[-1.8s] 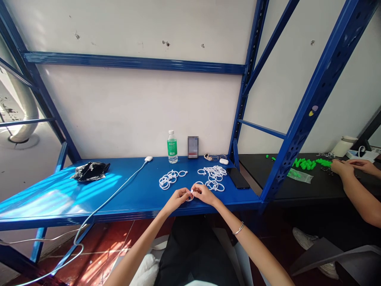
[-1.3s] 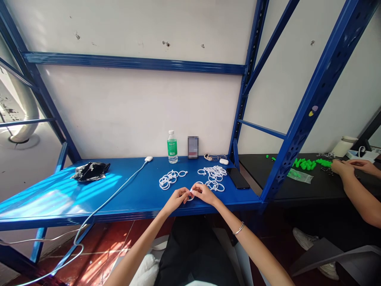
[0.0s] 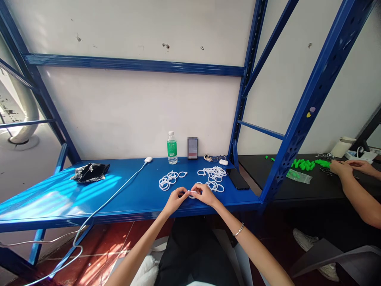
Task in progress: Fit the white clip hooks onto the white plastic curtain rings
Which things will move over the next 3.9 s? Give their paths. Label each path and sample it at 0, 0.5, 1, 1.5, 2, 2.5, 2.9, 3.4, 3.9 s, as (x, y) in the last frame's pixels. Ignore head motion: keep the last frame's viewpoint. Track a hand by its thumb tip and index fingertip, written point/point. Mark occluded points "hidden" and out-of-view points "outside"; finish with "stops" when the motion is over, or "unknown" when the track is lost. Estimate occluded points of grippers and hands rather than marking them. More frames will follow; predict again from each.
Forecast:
white plastic curtain ring: (192, 194) (193, 191) (193, 190) (192, 191) (198, 187) (191, 187) (188, 188) stops
left hand: (191, 191)/(189, 195) (189, 189)/(188, 194) (189, 190)/(189, 192) (190, 190)/(189, 192) (174, 183)/(174, 182) (172, 183)/(173, 179) (188, 192)/(189, 191) (188, 192)/(189, 193) (189, 194)/(188, 182)
right hand: (190, 193)/(192, 194) (189, 193)/(192, 195) (189, 195)/(192, 189) (189, 196)/(188, 188) (198, 187)/(194, 184) (194, 189)/(192, 191) (192, 190)/(190, 192) (194, 185)/(191, 183) (193, 185)/(191, 187)

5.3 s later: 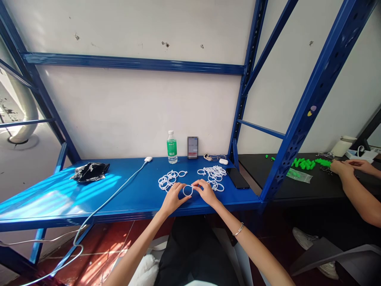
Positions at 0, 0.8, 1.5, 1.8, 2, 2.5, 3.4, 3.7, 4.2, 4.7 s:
left hand: (190, 194)/(188, 187) (191, 195)/(188, 190) (186, 188)/(186, 196) (185, 187)/(184, 197) (184, 187)/(183, 197) (189, 192)/(188, 189) (190, 193)/(188, 187) (190, 194)/(188, 187) (190, 194)/(188, 186) (189, 194)/(187, 184)

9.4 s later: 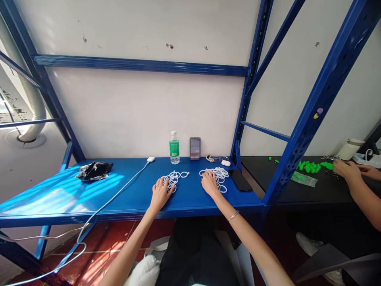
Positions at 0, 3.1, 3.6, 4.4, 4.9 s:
white plastic curtain ring: (171, 188) (184, 189) stops
left hand: (173, 186)/(170, 179) (184, 184)/(185, 185) (183, 183)/(189, 187) (184, 184)/(188, 188) (188, 189)/(189, 185)

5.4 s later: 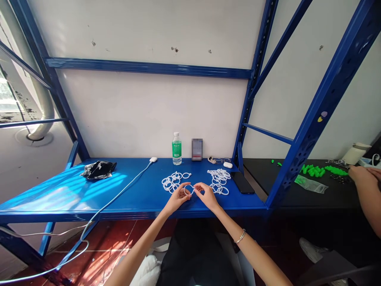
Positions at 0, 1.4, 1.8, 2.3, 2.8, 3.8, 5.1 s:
white plastic curtain ring: (189, 190) (188, 194) (189, 192) (189, 192) (191, 181) (195, 165) (195, 167)
left hand: (192, 194)/(192, 184) (194, 196)/(193, 189) (194, 194)/(193, 186) (194, 195)/(193, 187) (196, 184)/(194, 179) (198, 168)/(198, 165) (197, 169)/(197, 166)
right hand: (194, 189)/(193, 188) (194, 190)/(193, 191) (195, 189)/(194, 190) (195, 189)/(192, 188) (196, 178)/(194, 179) (199, 164)/(197, 164) (199, 165)/(197, 166)

